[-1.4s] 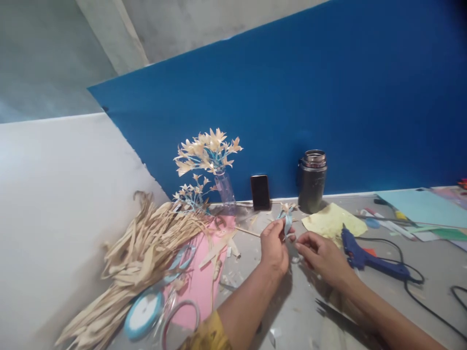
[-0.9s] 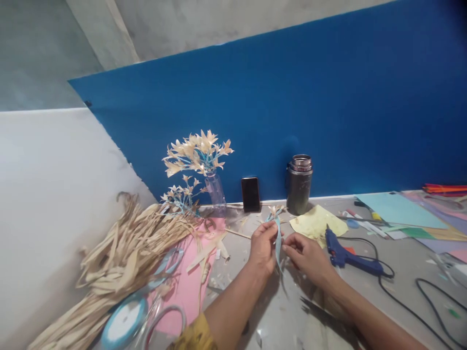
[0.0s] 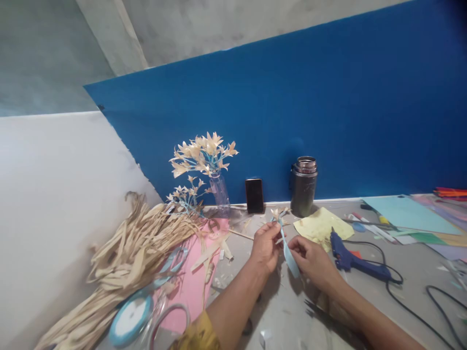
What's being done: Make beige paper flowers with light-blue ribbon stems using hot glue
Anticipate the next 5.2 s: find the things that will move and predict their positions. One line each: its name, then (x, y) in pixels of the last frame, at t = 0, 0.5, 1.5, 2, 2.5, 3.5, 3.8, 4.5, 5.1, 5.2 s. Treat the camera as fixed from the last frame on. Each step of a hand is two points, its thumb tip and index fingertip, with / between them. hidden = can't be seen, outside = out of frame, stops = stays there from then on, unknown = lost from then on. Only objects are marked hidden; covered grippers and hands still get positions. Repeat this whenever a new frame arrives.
beige paper flower with light-blue ribbon stem: (282, 234) (283, 234) (284, 232) (285, 233) (288, 233) (288, 232) (287, 233) (298, 237) stops
left hand: (283, 225)/(277, 227) (281, 226)/(278, 223) (283, 223)/(282, 229) (285, 224)/(282, 228) (287, 228)/(285, 223) (289, 230)/(287, 233) (287, 228)/(282, 233) (300, 237)/(294, 241) (297, 245)/(299, 252) (295, 245)/(299, 253)
right hand: (291, 252)/(291, 255) (290, 251)/(291, 255) (288, 251)/(290, 255) (290, 252)/(292, 256) (291, 247)/(291, 252) (290, 247)/(288, 250) (290, 243)/(289, 249) (302, 229)/(303, 236) (300, 236)/(307, 244) (300, 238)/(305, 244)

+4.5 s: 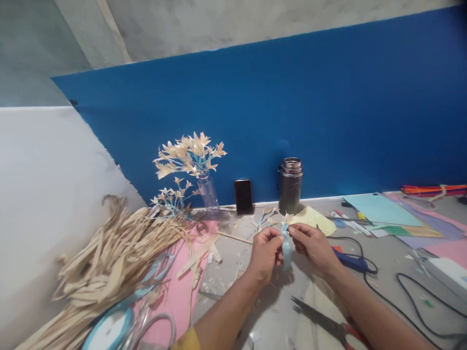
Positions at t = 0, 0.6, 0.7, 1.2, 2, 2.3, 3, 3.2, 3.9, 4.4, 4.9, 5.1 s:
blue hot glue gun: (345, 260) (345, 260) (345, 260) (345, 260) (345, 260) (345, 260) (345, 260) (345, 260) (345, 260) (345, 260) (345, 260) (326, 255)
left hand: (287, 236)/(281, 241) (284, 244)/(286, 251) (283, 245)/(286, 253) (280, 241)/(281, 246) (282, 245)/(283, 253) (282, 239)/(279, 242) (285, 239)/(282, 245) (284, 238)/(280, 243) (284, 245)/(285, 250) (286, 240)/(284, 242) (284, 237)/(281, 242) (280, 234)/(276, 240)
right hand: (289, 228)/(290, 236) (287, 236)/(294, 243) (287, 237)/(292, 243) (288, 234)/(284, 235) (283, 234)/(294, 245) (287, 230)/(287, 237) (283, 233)/(285, 239) (284, 233)/(285, 238) (287, 230)/(293, 242) (288, 232)/(294, 241) (291, 228)/(289, 233) (311, 230)/(314, 238)

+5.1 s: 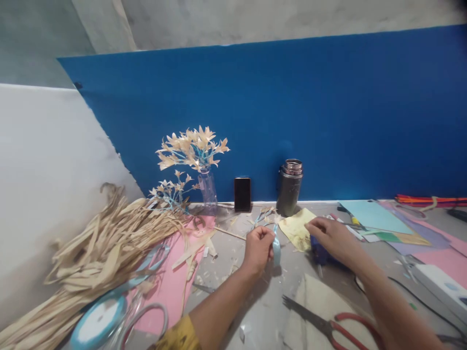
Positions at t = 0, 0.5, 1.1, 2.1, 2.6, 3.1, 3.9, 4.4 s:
beige paper flower with light-blue ribbon stem: (276, 236) (282, 230) (284, 229) (287, 231) (287, 230) (285, 227) (293, 226) (299, 230)
blue hot glue gun: (321, 252) (323, 250) (324, 230) (324, 231) (329, 229) (405, 234) (329, 258) (329, 258)
left hand: (277, 231)/(273, 237) (285, 223)/(280, 225) (283, 226)/(282, 227) (293, 226)/(286, 230) (292, 226)/(285, 230) (287, 224)/(284, 226) (293, 228)/(291, 229) (303, 224)/(298, 230)
right hand: (307, 229)/(309, 237) (333, 258)/(326, 250) (325, 237)/(318, 250) (326, 238)/(321, 251) (332, 237)/(326, 249) (415, 252)/(399, 231) (327, 237)/(326, 243) unknown

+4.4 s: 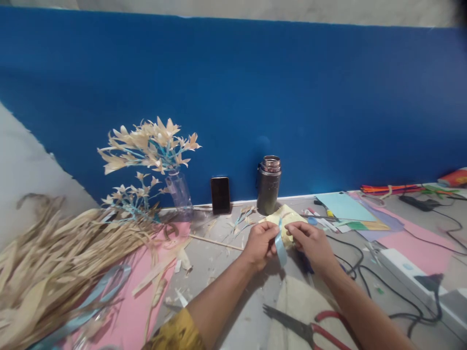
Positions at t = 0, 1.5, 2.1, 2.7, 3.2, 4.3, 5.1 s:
beige paper flower with light-blue ribbon stem: (279, 233) (293, 241) (294, 238) (285, 231) (279, 227) (279, 235) (264, 225)
blue hot glue gun: (306, 262) (306, 262) (306, 262) (306, 262) (306, 262) (317, 264) (322, 232)
left hand: (282, 227)/(278, 232) (300, 253)/(288, 238) (294, 242)/(288, 243) (276, 234)/(280, 238) (279, 229)/(276, 235) (285, 233)/(277, 237) (267, 226)/(262, 228)

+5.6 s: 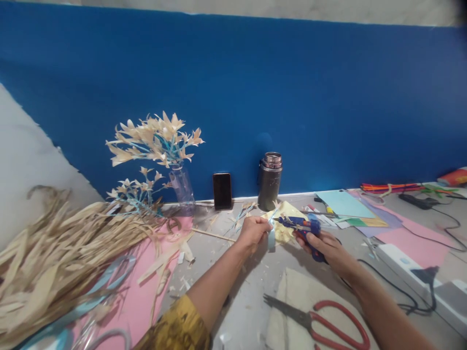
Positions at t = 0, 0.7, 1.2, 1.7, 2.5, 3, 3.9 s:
beige paper flower with light-blue ribbon stem: (271, 225) (275, 227) (275, 226) (275, 226) (274, 222) (273, 220) (297, 228)
blue hot glue gun: (306, 228) (307, 228) (309, 227) (310, 226) (322, 221) (327, 224) (322, 220)
left hand: (276, 226)/(270, 227) (280, 227)/(273, 227) (280, 228)/(272, 228) (281, 228)/(272, 228) (279, 224)/(270, 226) (275, 223)/(271, 225) (283, 236)/(293, 239)
right hand: (305, 234)/(301, 245) (306, 232)/(301, 244) (306, 231)/(303, 245) (308, 230)/(304, 243) (322, 224)/(309, 231) (330, 227)/(314, 234) (304, 224)/(312, 228)

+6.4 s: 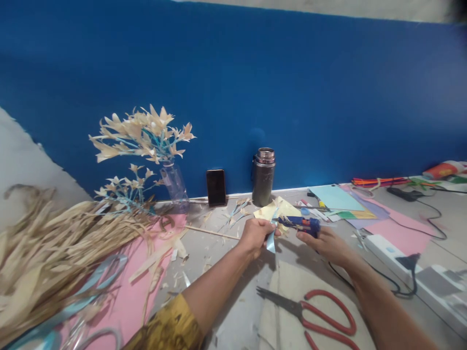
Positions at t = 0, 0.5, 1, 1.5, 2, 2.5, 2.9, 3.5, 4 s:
beige paper flower with light-blue ribbon stem: (272, 226) (271, 222) (272, 221) (292, 233) (298, 234) (296, 232) (296, 231) (299, 232) (296, 228)
blue hot glue gun: (305, 227) (313, 221) (309, 233) (300, 245) hidden hidden hidden hidden hidden
left hand: (281, 224)/(278, 232) (277, 223)/(275, 231) (280, 221)/(278, 230) (298, 239)/(293, 245) (303, 240)/(299, 244) (298, 237)/(296, 246) (302, 235)/(298, 240) (303, 239)/(299, 242) (298, 235)/(293, 238)
right hand: (299, 232)/(302, 238) (308, 227)/(313, 233) (312, 237)/(306, 227) (298, 219)/(298, 225) (309, 221)/(305, 220) (302, 219)/(303, 222) (310, 221)/(306, 218) (307, 220)/(303, 219) (302, 220)/(302, 222)

